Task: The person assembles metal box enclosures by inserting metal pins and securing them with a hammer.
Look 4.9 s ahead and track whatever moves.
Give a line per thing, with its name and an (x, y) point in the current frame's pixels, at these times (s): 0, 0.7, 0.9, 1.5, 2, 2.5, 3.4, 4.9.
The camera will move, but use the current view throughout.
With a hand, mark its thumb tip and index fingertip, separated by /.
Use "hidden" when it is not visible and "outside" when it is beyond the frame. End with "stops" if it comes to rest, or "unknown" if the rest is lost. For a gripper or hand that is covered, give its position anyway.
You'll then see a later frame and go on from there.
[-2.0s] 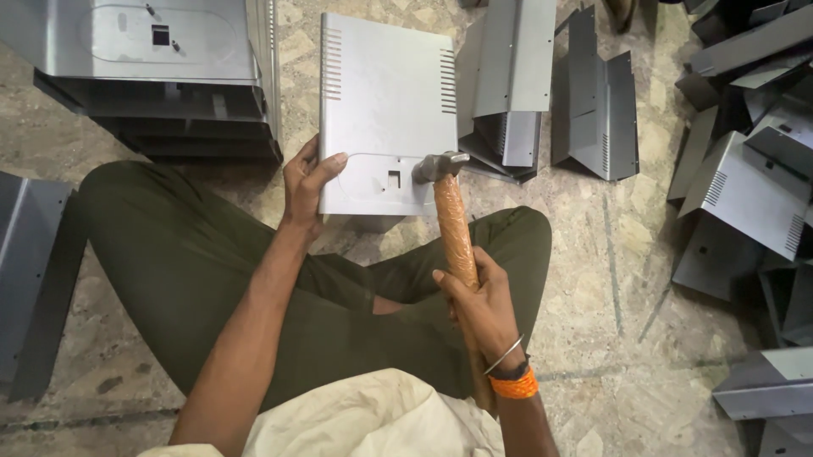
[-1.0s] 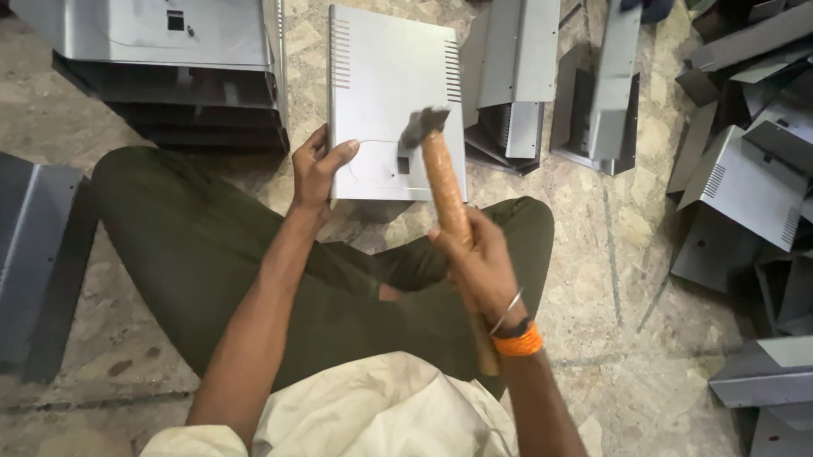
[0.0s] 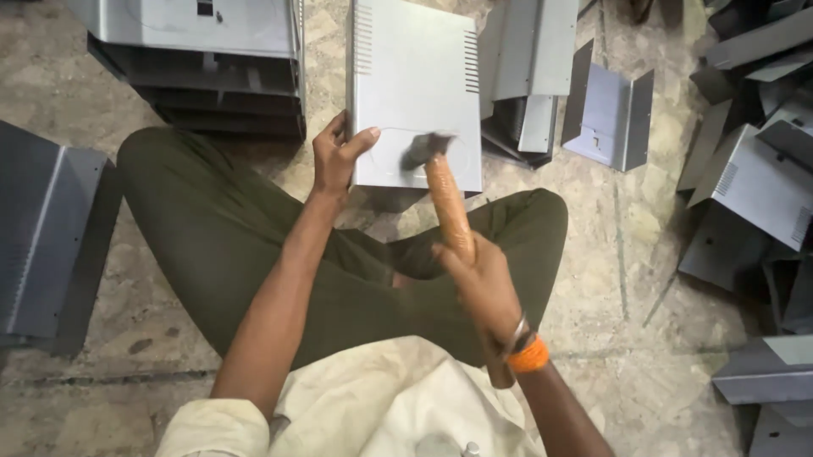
wooden-handled hammer: (456, 231) (523, 176) (722, 202) (525, 166) hidden hidden (541, 133) (541, 133)
grey vented metal cover: (415, 96) (422, 98) (424, 102) (402, 93) (399, 102) outside outside outside
grey vented metal cover: (531, 48) (531, 48) (531, 48) (531, 48) (531, 48) (531, 48) (527, 95) outside
left hand: (373, 133)/(370, 113) (378, 135)/(374, 116) (380, 141)/(375, 121) (337, 143)/(359, 132) (326, 148)/(346, 128) outside (418, 94)/(395, 71) (354, 42)/(380, 53)
right hand: (436, 250)/(446, 243) (495, 206)/(508, 228) (502, 204)/(506, 207) (504, 174)/(507, 175) (481, 155)/(491, 151) outside (478, 115)/(481, 115) (562, 113)/(537, 83)

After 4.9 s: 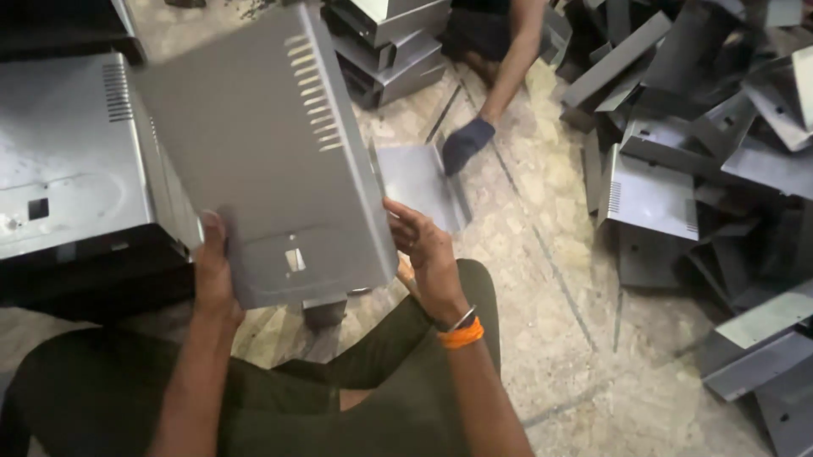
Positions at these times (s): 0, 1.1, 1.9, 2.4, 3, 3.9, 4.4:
grey vented metal cover: (267, 159) (210, 241) (203, 242) (206, 222) stops
small metal pin: hidden hidden hidden (353, 256) (328, 284) (317, 288) (317, 288)
small metal pin: hidden hidden hidden hidden hidden (342, 263) (322, 258)
left hand: (207, 217)/(248, 208) (233, 267)/(286, 249) (244, 262)/(287, 241) (257, 271)/(292, 250) (258, 268)/(294, 246) (266, 267)/(292, 244) (272, 270)/(293, 243)
right hand: (416, 223)/(392, 198) (355, 281)/(351, 280) (363, 273)/(362, 262) (360, 262)/(356, 253) (335, 286)/(332, 278) (345, 264)/(345, 262) (328, 262)/(325, 238)

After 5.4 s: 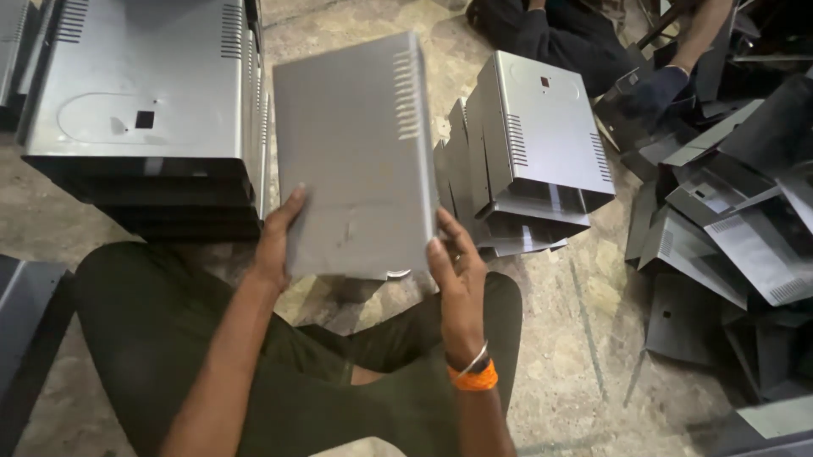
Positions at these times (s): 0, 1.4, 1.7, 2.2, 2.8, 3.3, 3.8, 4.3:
grey vented metal cover: (356, 159) (369, 189) (369, 189) (369, 188) (365, 190) (365, 192) stops
left hand: (298, 190)/(326, 192) (325, 234)/(323, 203) (324, 231)/(325, 203) (324, 231)/(324, 203) (322, 233)/(321, 206) (322, 233)/(322, 207) stops
right hand: (443, 238)/(441, 212) (408, 274)/(426, 243) (409, 275)/(427, 245) (409, 272)/(427, 243) (409, 271)/(426, 240) (408, 272)/(425, 237) (444, 250)/(443, 238) (431, 228)/(430, 236)

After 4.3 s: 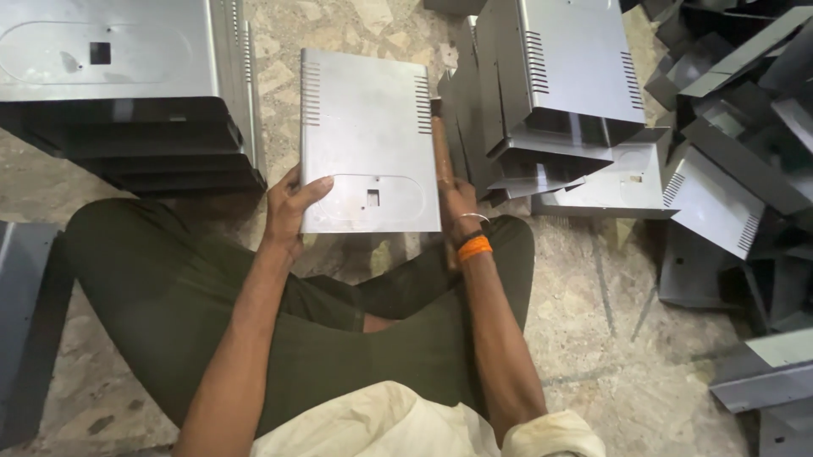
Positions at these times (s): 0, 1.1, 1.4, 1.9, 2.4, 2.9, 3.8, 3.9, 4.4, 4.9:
wooden-handled hammer: (443, 165) (620, 189) (413, 276) (400, 285) (419, 251) (442, 236) (425, 183) (425, 187) (425, 209) (425, 209)
grey vented metal cover: (368, 143) (363, 147) (362, 148) (361, 150) (364, 147) (362, 150) (343, 139) (357, 145) (297, 13) (20, 18)
left hand: (326, 182)/(325, 162) (321, 190)/(319, 170) (321, 189)/(320, 169) (323, 190)/(322, 173) (325, 190)/(322, 172) (324, 193)/(320, 172) (284, 190)/(303, 177) (297, 195)/(315, 171) (189, 100)/outside outside
right hand: (440, 175)/(439, 185) (448, 253)/(458, 230) (403, 291)/(409, 248) (391, 286)/(397, 263) (407, 264)/(408, 248) (416, 252)/(419, 238) (430, 188)/(438, 173) (448, 179)/(424, 170) (390, 100)/outside outside

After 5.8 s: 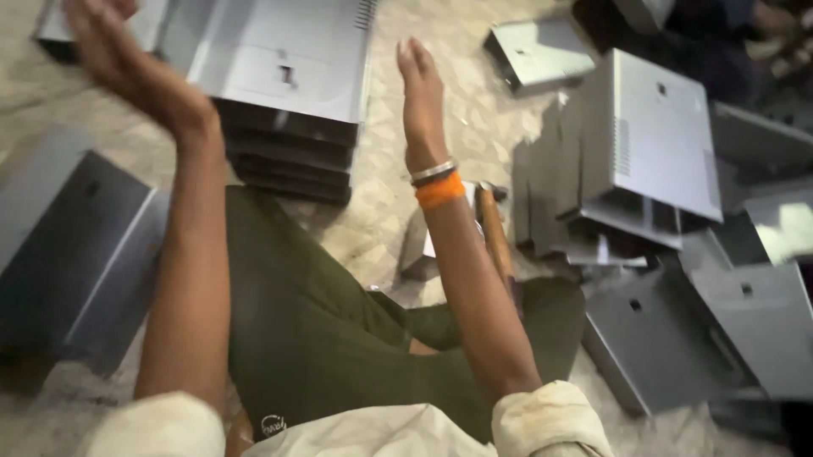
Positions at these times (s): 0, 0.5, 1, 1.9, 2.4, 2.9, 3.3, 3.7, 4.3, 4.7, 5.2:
grey vented metal cover: (663, 137) (663, 137) (663, 137) (663, 137) (663, 137) (663, 137) (663, 137) (657, 132) (720, 163) (607, 156) (504, 174)
left hand: (96, 21)/(130, 10) (416, 205)/(414, 206) (410, 233)/(408, 224) (407, 229)/(409, 220) (410, 227)/(411, 219) (409, 226)/(412, 218) (409, 226)/(411, 218) (407, 221)/(409, 214) (404, 206)/(404, 200) (491, 203)/(468, 110) (461, 140)/(438, 121)
right hand: (405, 53)/(414, 40) (467, 256)/(464, 247) (463, 244)/(463, 242) (447, 245)/(450, 243) (455, 245)/(459, 235) (454, 227)/(453, 216) (475, 237)/(484, 222) (646, 195)/(629, 199) (663, 238)/(692, 231) (656, 184)/(680, 178) (533, 229)/(541, 211)

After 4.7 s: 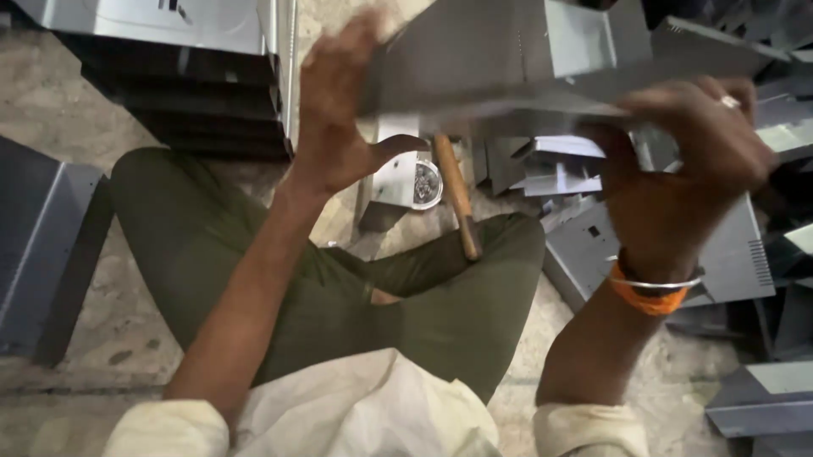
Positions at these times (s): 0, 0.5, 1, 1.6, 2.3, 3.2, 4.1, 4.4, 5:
wooden-handled hammer: (456, 188) (456, 188) (456, 188) (456, 188) (456, 188) (456, 188) (487, 204) (486, 252) (434, 231)
grey vented metal cover: (546, 70) (433, 101) (391, 125) (393, 124) (389, 124) stops
left hand: (428, 144)/(374, 27) (380, 70)/(353, 48) (342, 148)/(343, 125) (342, 147)/(343, 115) (344, 148)/(340, 111) (342, 152)/(338, 114) (344, 154)/(339, 119) (347, 157)/(339, 122) (349, 157)/(344, 125)
right hand: (611, 97)/(637, 86) (480, 167)/(487, 143) (433, 206)/(435, 194) (439, 204)/(434, 199) (437, 201)/(431, 197) (435, 204)/(432, 198) (474, 206)/(479, 211) (460, 256)/(475, 252) (411, 231)/(424, 228)

